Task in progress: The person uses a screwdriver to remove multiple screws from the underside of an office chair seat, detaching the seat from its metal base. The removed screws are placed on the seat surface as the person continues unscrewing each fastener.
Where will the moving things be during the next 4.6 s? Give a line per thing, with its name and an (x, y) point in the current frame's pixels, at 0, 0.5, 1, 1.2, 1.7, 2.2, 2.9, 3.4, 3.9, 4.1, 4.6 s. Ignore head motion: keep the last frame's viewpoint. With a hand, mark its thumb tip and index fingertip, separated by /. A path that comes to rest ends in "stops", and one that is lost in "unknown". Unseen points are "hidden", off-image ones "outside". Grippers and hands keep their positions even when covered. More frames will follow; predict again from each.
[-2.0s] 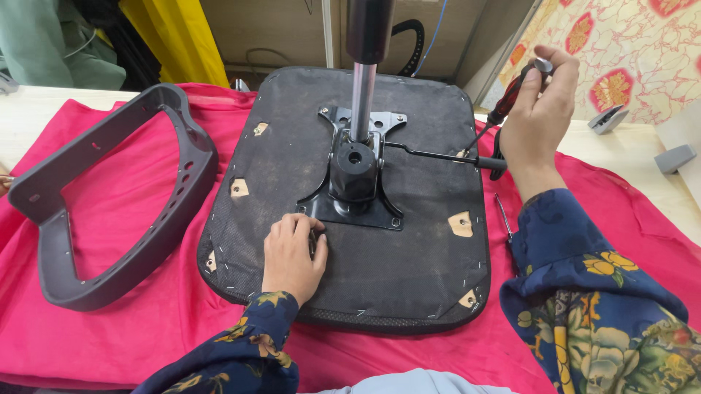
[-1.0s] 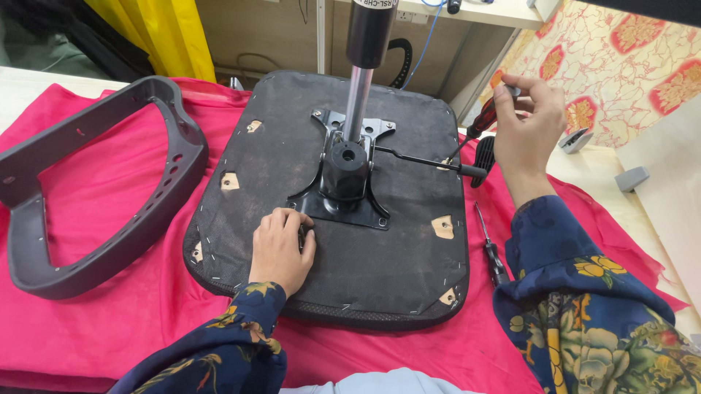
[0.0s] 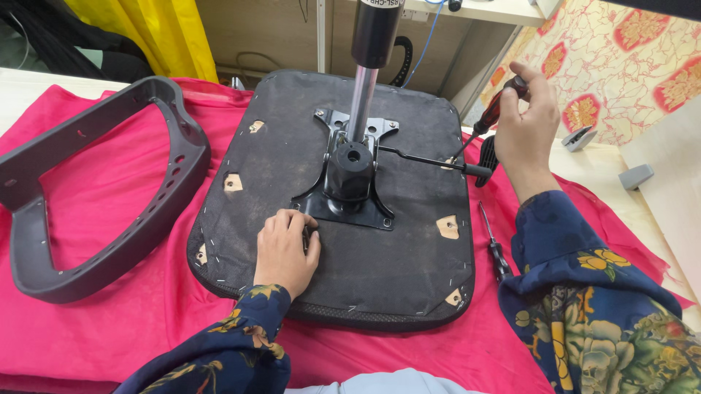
red and black screwdriver: (486, 118) (487, 117) (487, 117) (486, 116) (509, 108) (486, 123) (447, 133) (451, 130) (445, 139) stops
right hand: (509, 90)/(515, 68) (511, 86)/(513, 70) (488, 101)/(514, 66) (500, 96)/(511, 73) (540, 110)/(544, 113) (460, 140)/(468, 134) (439, 159)/(457, 152) (448, 155)/(457, 150) (457, 155)/(460, 155) stops

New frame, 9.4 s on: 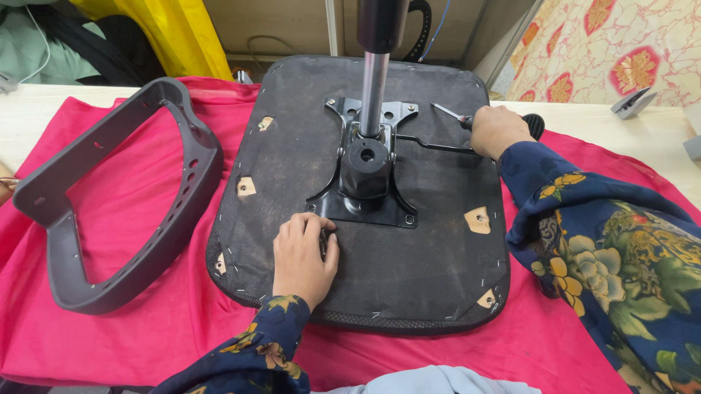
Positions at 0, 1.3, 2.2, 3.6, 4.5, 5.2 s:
red and black screwdriver: (467, 121) (469, 122) (467, 121) (496, 160) (478, 119) (469, 123)
right hand: (483, 139)/(486, 133) (482, 141)/(488, 135) (482, 140)/(486, 134) (483, 169)/(485, 161) (486, 147)/(502, 144) (486, 148)/(492, 140)

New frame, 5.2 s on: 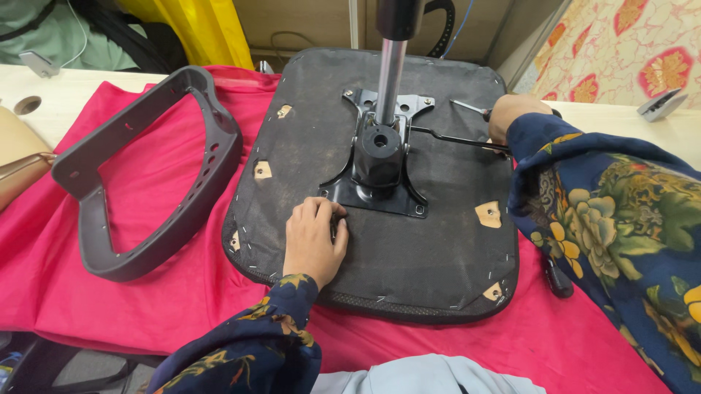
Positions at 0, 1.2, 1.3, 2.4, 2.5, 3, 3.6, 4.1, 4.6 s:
red and black screwdriver: (486, 114) (366, 225) (366, 221) (357, 206) (377, 170) (484, 63) (447, 50) stops
left hand: (342, 222)/(339, 212) (351, 227)/(344, 209) (351, 236)/(343, 207) (350, 243)/(351, 218) (344, 230)/(341, 207) (339, 199)/(310, 161) stops
right hand: (503, 140)/(510, 131) (361, 238)/(364, 228) (359, 234)/(362, 225) (365, 224)/(371, 186) (390, 193)/(406, 154) (502, 26)/(536, 0) (456, 21)/(473, 1) (462, 11)/outside (465, 13)/outside

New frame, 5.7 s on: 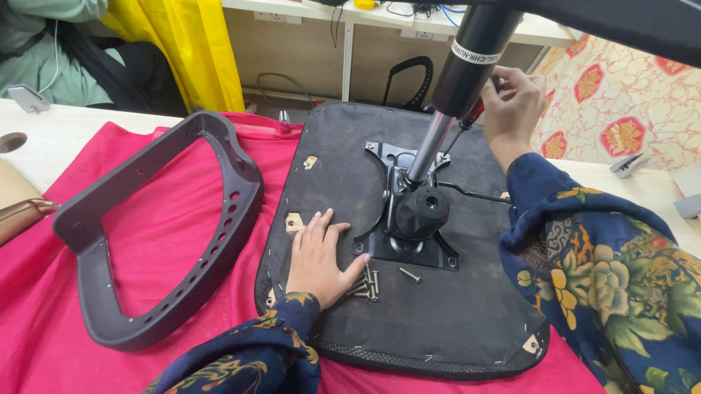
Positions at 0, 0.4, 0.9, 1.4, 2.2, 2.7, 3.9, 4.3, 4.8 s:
left hand: (365, 257)/(343, 224) (366, 257)/(343, 224) (368, 257)/(343, 223) (368, 257)/(343, 223) (369, 259)/(344, 224) (371, 259)/(344, 224) (376, 265)/(347, 225) (393, 281)/(370, 226) (394, 278)/(383, 237)

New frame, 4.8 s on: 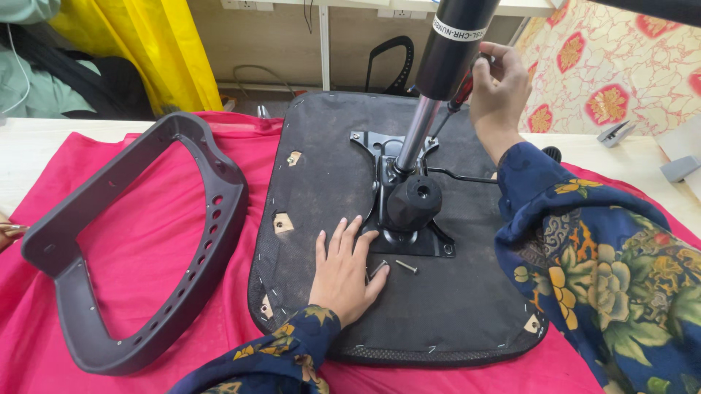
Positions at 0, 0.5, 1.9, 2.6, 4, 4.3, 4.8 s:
left hand: (387, 270)/(372, 229) (377, 266)/(372, 231) (365, 268)/(371, 233) stops

